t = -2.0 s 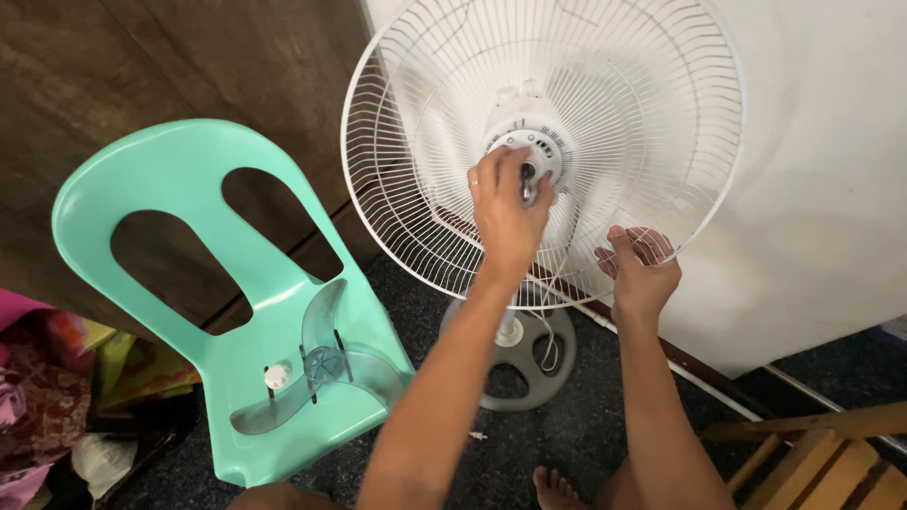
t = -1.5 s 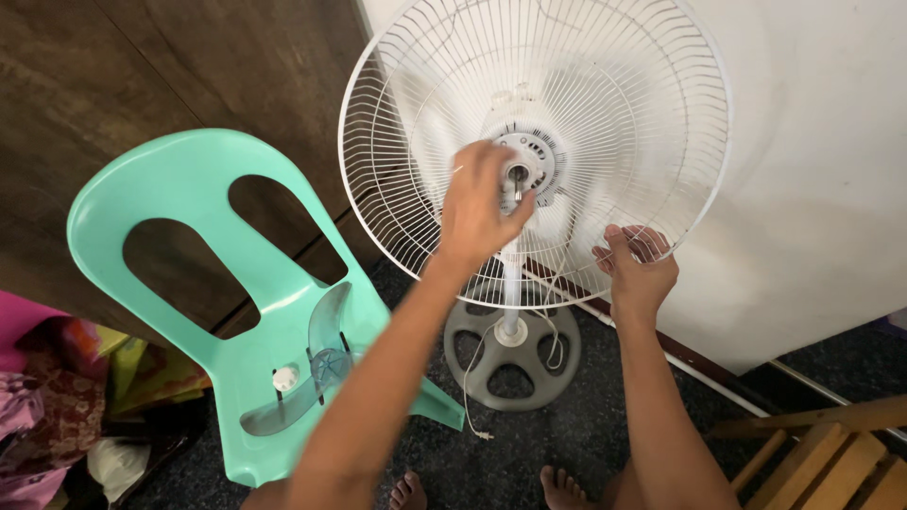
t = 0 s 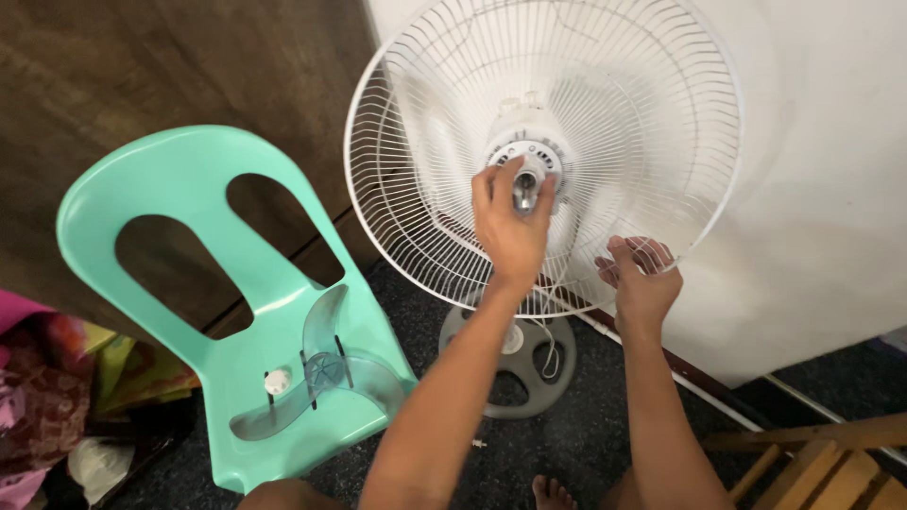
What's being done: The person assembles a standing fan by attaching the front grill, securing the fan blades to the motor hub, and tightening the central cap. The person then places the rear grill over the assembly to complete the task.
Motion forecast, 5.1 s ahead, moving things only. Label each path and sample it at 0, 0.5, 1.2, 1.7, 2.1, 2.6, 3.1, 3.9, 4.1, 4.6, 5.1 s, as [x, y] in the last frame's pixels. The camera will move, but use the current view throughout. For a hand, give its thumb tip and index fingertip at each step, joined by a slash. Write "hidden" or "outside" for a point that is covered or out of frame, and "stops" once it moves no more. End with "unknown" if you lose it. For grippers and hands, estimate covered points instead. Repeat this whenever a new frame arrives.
left hand: [555, 179]/[522, 158] [522, 192]/[543, 179] [555, 177]/[518, 160] [547, 193]/[536, 159] [525, 198]/[550, 167] [536, 189]/[550, 174] [520, 207]/[520, 161] [509, 190]/[540, 163] [518, 195]/[546, 170] [516, 191]/[551, 166] [426, 328]/[419, 296]
right hand: [614, 239]/[624, 242] [614, 239]/[623, 244] [614, 239]/[626, 243] [615, 240]/[625, 244] [613, 240]/[624, 245] [614, 241]/[623, 243] [613, 238]/[622, 242] [614, 236]/[621, 240] [616, 239]/[624, 242] [614, 239]/[621, 241] [648, 245]/[687, 236]

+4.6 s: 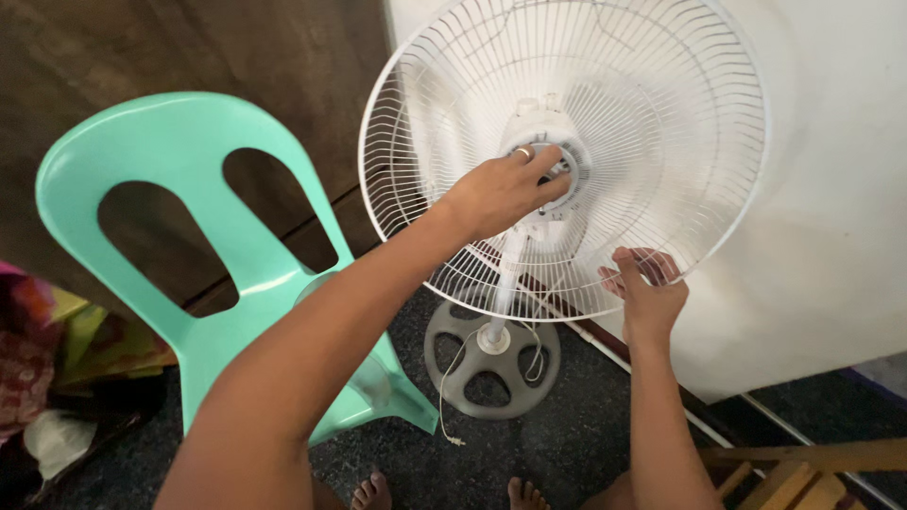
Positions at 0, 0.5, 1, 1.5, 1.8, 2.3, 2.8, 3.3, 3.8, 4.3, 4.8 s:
translucent blue three-blade fan propeller: [371, 385] [371, 385] [371, 385] [251, 393] [285, 376] [305, 378] [397, 350] [531, 329] [541, 237] [548, 230] [541, 207]
left hand: [528, 195]/[566, 173] [425, 327]/[420, 294] [253, 428]/[232, 409] [271, 384]/[243, 362] [274, 384]/[255, 367] [271, 385]/[253, 369] [351, 355]/[351, 336] [512, 344]/[497, 293] [524, 251]/[504, 221] [525, 239]/[509, 215] [523, 215]/[507, 195]
right hand: [620, 251]/[627, 255] [652, 260]/[691, 255] [397, 412]/[398, 394] [299, 410]/[295, 364] [319, 396]/[317, 351] [329, 400]/[317, 357] [442, 372]/[439, 315] [534, 346]/[561, 290] [541, 253]/[570, 213] [548, 246]/[578, 204] [542, 228]/[575, 186]

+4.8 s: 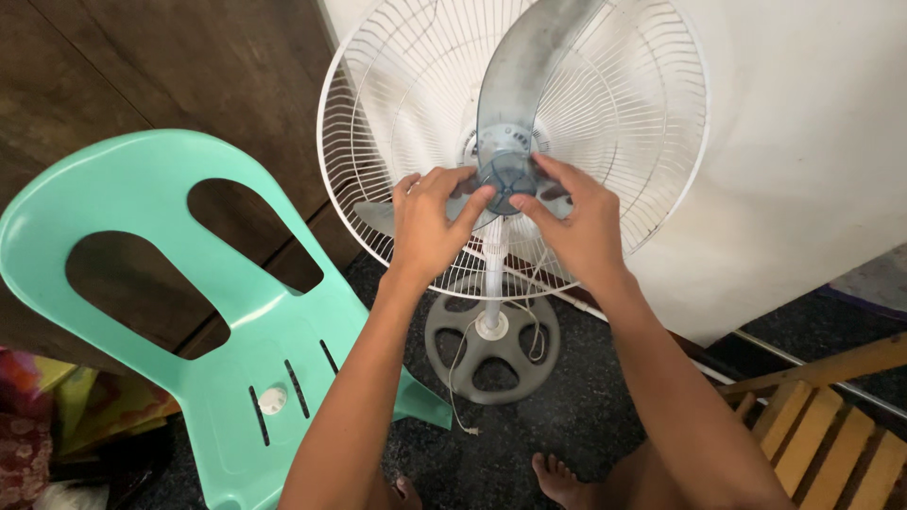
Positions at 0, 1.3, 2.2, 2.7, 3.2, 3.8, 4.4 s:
white round blade cap: [271, 401] [271, 401] [271, 401] [271, 401] [273, 391] [349, 325] [485, 207]
left hand: [492, 193]/[473, 177] [365, 323]/[355, 305] [503, 206]/[481, 161] [495, 195]/[471, 144] [299, 411]/[287, 386] [262, 397]/[260, 399] [502, 222]/[463, 188]
right hand: [513, 203]/[538, 156] [495, 216]/[513, 153] [528, 195]/[539, 151] [518, 198]/[538, 156] [513, 212]/[536, 164] [524, 224]/[540, 169] [531, 227]/[548, 167]

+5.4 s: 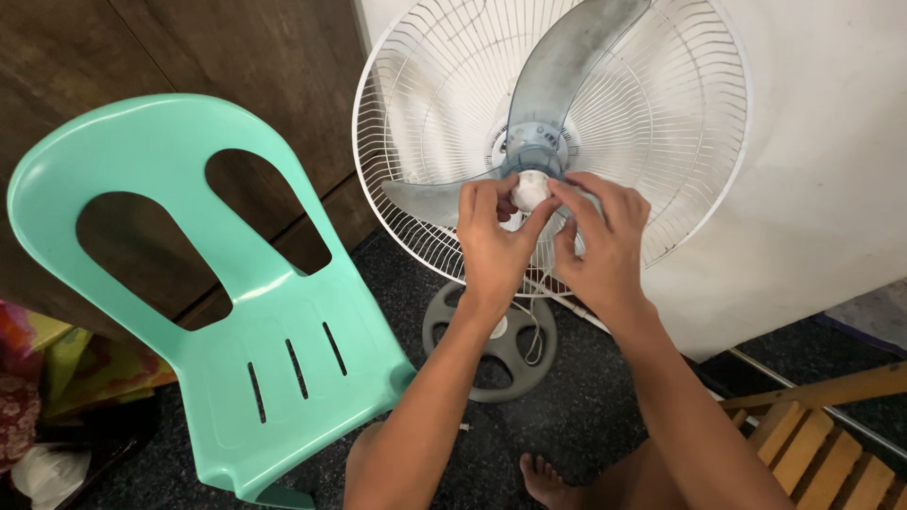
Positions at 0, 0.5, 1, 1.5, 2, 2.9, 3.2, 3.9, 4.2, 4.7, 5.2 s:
white round blade cap: [530, 190] [534, 196] [540, 194] [536, 199] [546, 196] [546, 194] [548, 193] [547, 194] [549, 196] [551, 184] [552, 183]
left hand: [555, 204]/[518, 181] [544, 215]/[517, 179] [543, 213]/[533, 177] [525, 218]/[503, 187] [551, 209]/[532, 182] [553, 209]/[532, 183] [552, 210]/[533, 178] [554, 211]/[530, 177] [554, 210]/[538, 178] [553, 194]/[517, 192] [557, 191]/[522, 193]
right hand: [572, 228]/[556, 185] [546, 224]/[554, 179] [549, 220]/[559, 183] [542, 220]/[556, 188] [540, 210]/[568, 211] [548, 211]/[565, 181] [532, 206]/[567, 189] [543, 212]/[558, 180] [550, 223]/[548, 181] [545, 250]/[575, 205] [578, 211]/[593, 167]

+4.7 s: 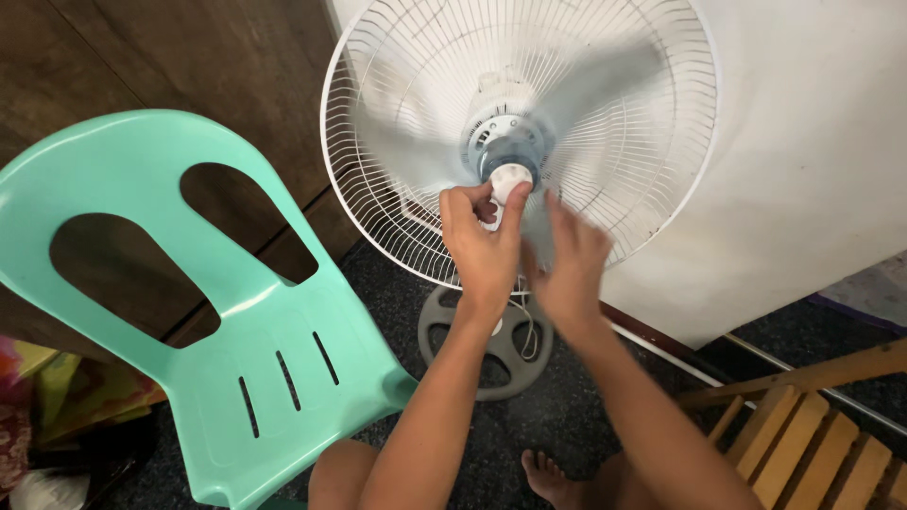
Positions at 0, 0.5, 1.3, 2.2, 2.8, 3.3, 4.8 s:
left hand: [527, 191]/[492, 190] [530, 188]/[496, 192] [530, 191]/[495, 193] [518, 190]/[486, 192] [519, 196]/[496, 169] [523, 223]/[505, 190] [529, 200]/[494, 169]
right hand: [526, 247]/[551, 200] [555, 206]/[565, 162] [551, 208]/[556, 155] [514, 306]/[518, 303] [555, 199]/[545, 148] [560, 194]/[557, 169] [559, 191]/[559, 173]

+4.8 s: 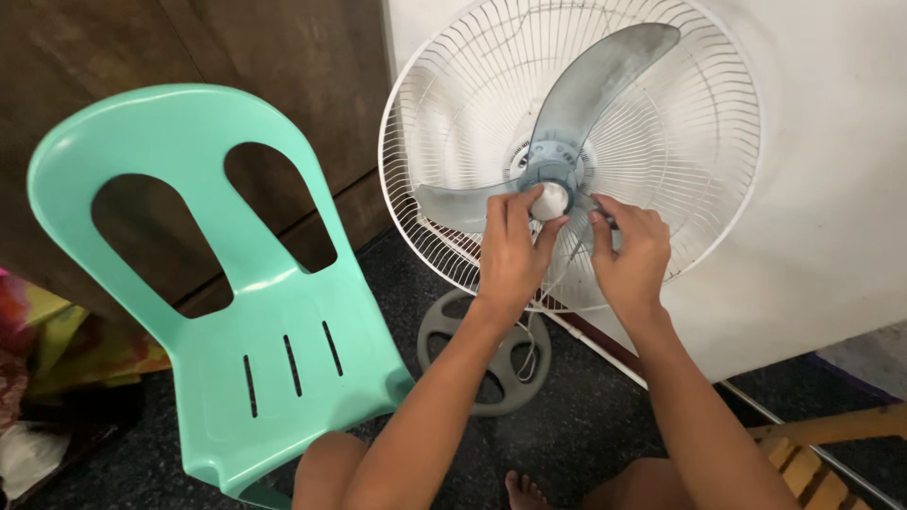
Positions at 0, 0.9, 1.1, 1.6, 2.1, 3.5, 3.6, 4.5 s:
translucent blue three-blade fan propeller: [550, 183] [563, 186] [554, 188] [550, 189] [546, 191] [559, 240] stops
white round blade cap: [548, 201] [571, 197] [564, 202] [558, 206] [555, 207] [555, 247] stops
left hand: [565, 220]/[537, 186] [577, 216]/[551, 189] [569, 221]/[536, 197] [564, 219]/[527, 203] [571, 209]/[529, 207] [589, 450]/[570, 360] [515, 373]/[512, 306] [476, 350]/[459, 307]
right hand: [593, 217]/[597, 200] [604, 214]/[606, 204] [601, 216]/[604, 206] [598, 216]/[600, 206] [601, 216]/[603, 206] [563, 481]/[535, 351] [533, 397]/[515, 348] [659, 353]/[674, 318]

